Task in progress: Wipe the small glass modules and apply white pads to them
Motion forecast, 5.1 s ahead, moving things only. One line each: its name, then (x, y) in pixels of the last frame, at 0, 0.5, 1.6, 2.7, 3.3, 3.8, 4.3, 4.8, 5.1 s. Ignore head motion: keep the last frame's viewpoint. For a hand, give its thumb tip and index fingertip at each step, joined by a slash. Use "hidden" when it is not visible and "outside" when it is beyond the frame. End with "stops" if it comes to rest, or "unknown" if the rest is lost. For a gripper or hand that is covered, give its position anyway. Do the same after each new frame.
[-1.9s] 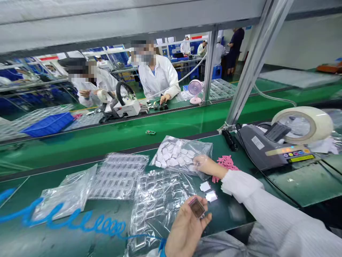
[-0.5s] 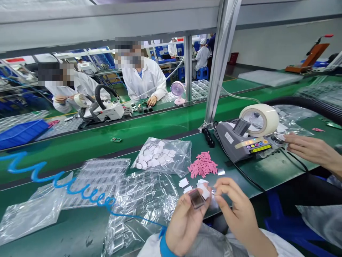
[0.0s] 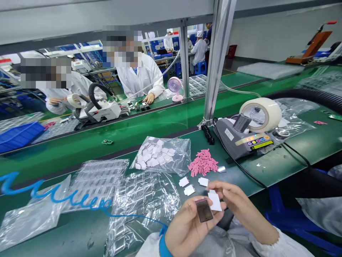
small glass display module with pink edge: (204, 210) (214, 226) (213, 229) (218, 215) (232, 205) (227, 198) (231, 208) (265, 192) outside
white pad: (215, 201) (232, 193) (213, 228) (218, 214) (232, 205) hidden hidden hidden hidden
left hand: (194, 201)/(210, 202) (200, 213)/(220, 219) (202, 211)/(219, 226) (210, 200)/(222, 211) (239, 216)/(236, 206) (230, 192)/(228, 199) (227, 196)/(232, 205) (261, 182)/(270, 189) outside
right hand: (220, 189)/(209, 190) (234, 188)/(222, 189) (214, 250)/(207, 242) (225, 229)/(219, 229) (241, 214)/(234, 203) (264, 144)/(261, 148) (274, 204)/(279, 217) (260, 195)/(271, 183) outside

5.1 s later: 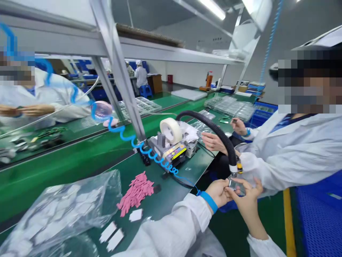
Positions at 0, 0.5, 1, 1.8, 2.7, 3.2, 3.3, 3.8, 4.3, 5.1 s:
small glass display module with pink edge: (233, 185) (220, 197) (172, 232) (152, 229) (166, 210) (166, 204) stops
clear bag of plastic frames: (69, 248) (69, 248) (69, 248) (69, 248) (69, 248) outside outside outside outside outside
left hand: (229, 175)/(235, 180) (221, 189)/(221, 194) (156, 227)/(158, 238) (130, 227)/(129, 239) (152, 234)/(153, 225) unknown
right hand: (228, 185)/(235, 179) (245, 198)/(254, 192) (186, 236)/(189, 247) (137, 223)/(142, 218) (157, 219)/(160, 217) outside outside outside outside outside

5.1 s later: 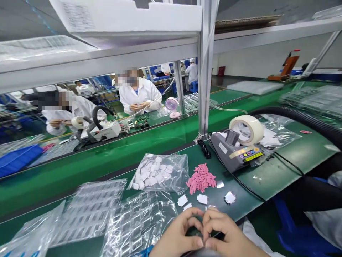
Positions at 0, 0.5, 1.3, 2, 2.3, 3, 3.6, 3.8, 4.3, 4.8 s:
dark glass panel: (220, 184) (219, 183) (265, 187) (336, 214) (327, 208) (336, 217) (250, 218) (228, 221) (218, 228) (224, 228)
clear plastic frame: (162, 233) (206, 202) (273, 187) outside (314, 195) (301, 210) (273, 243) (231, 242) (198, 243) (212, 248)
left hand: (207, 247)/(205, 216) (202, 195)/(207, 199) (276, 177)/(273, 181) outside (311, 185)/(316, 190) (331, 194)/(335, 199) (274, 249)/(272, 237) (221, 248)/(239, 240) outside/(209, 244) outside/(221, 241)
right hand: (202, 241)/(204, 245) (218, 190)/(216, 186) (298, 187)/(273, 182) outside outside/(335, 205) outside (273, 219)/(257, 211) (238, 221)/(232, 214) (215, 208)/(217, 218) (224, 208)/(222, 219)

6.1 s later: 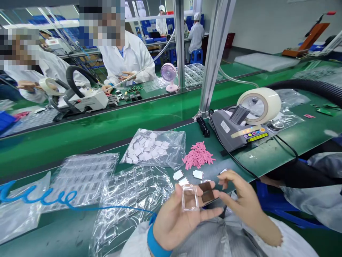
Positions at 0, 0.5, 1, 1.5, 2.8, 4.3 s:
dark glass panel: (206, 191) (216, 197) (218, 204) (219, 210) (214, 197) hidden
clear plastic frame: (190, 198) (198, 207) (196, 220) (210, 244) (205, 222) (198, 207)
left hand: (180, 180)/(201, 195) (186, 191)/(207, 201) (179, 203)/(208, 215) outside/(228, 238) (196, 213)/(219, 216) (185, 199)/(207, 196)
right hand: (217, 191)/(215, 182) (215, 198)/(210, 192) (232, 230)/(218, 193) (229, 197)/(230, 206) (232, 197)/(228, 212) (231, 202)/(230, 189)

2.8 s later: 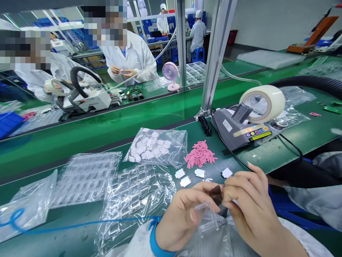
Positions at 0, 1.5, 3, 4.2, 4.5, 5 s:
dark glass panel: (216, 194) hidden (212, 196) (186, 213) (190, 208) (191, 215)
clear plastic frame: (207, 218) (200, 204) (212, 196) (186, 213) (190, 208) (191, 215)
left hand: (198, 210)/(221, 213) (187, 195)/(209, 193) (207, 199)/(216, 185) (169, 202)/(199, 204) (173, 198)/(202, 202) (177, 211)/(204, 206)
right hand: (234, 195)/(229, 210) (233, 200)/(232, 186) (222, 194)/(212, 186) (210, 154)/(211, 158) (210, 156)/(211, 161) (216, 157)/(214, 160)

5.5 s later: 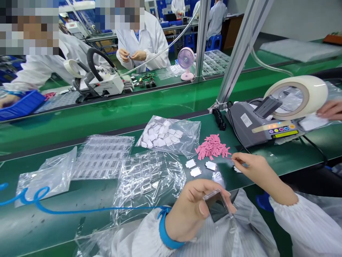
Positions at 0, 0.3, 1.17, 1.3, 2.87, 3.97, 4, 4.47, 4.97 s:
dark glass panel: (216, 207) (216, 206) (220, 199) (222, 197) (219, 196) hidden hidden (222, 168) (230, 172)
clear plastic frame: (216, 207) (216, 206) (220, 199) (222, 197) (219, 196) hidden hidden (222, 168) (230, 172)
white wiping cloth: (313, 121) (313, 121) hidden hidden hidden (316, 122) (315, 120) (336, 126) (335, 132)
left hand: (205, 206)/(229, 198) (205, 203)/(229, 199) (208, 200)/(228, 190) (210, 196)/(231, 188) (206, 194)/(230, 189) unknown
right hand: (235, 159)/(232, 162) (230, 159)/(227, 161) (283, 215)/(266, 204) (290, 215)/(267, 204) (269, 192)/(258, 201) (319, 124)/(316, 120) (318, 121)/(316, 116) outside/(332, 125) outside/(340, 127)

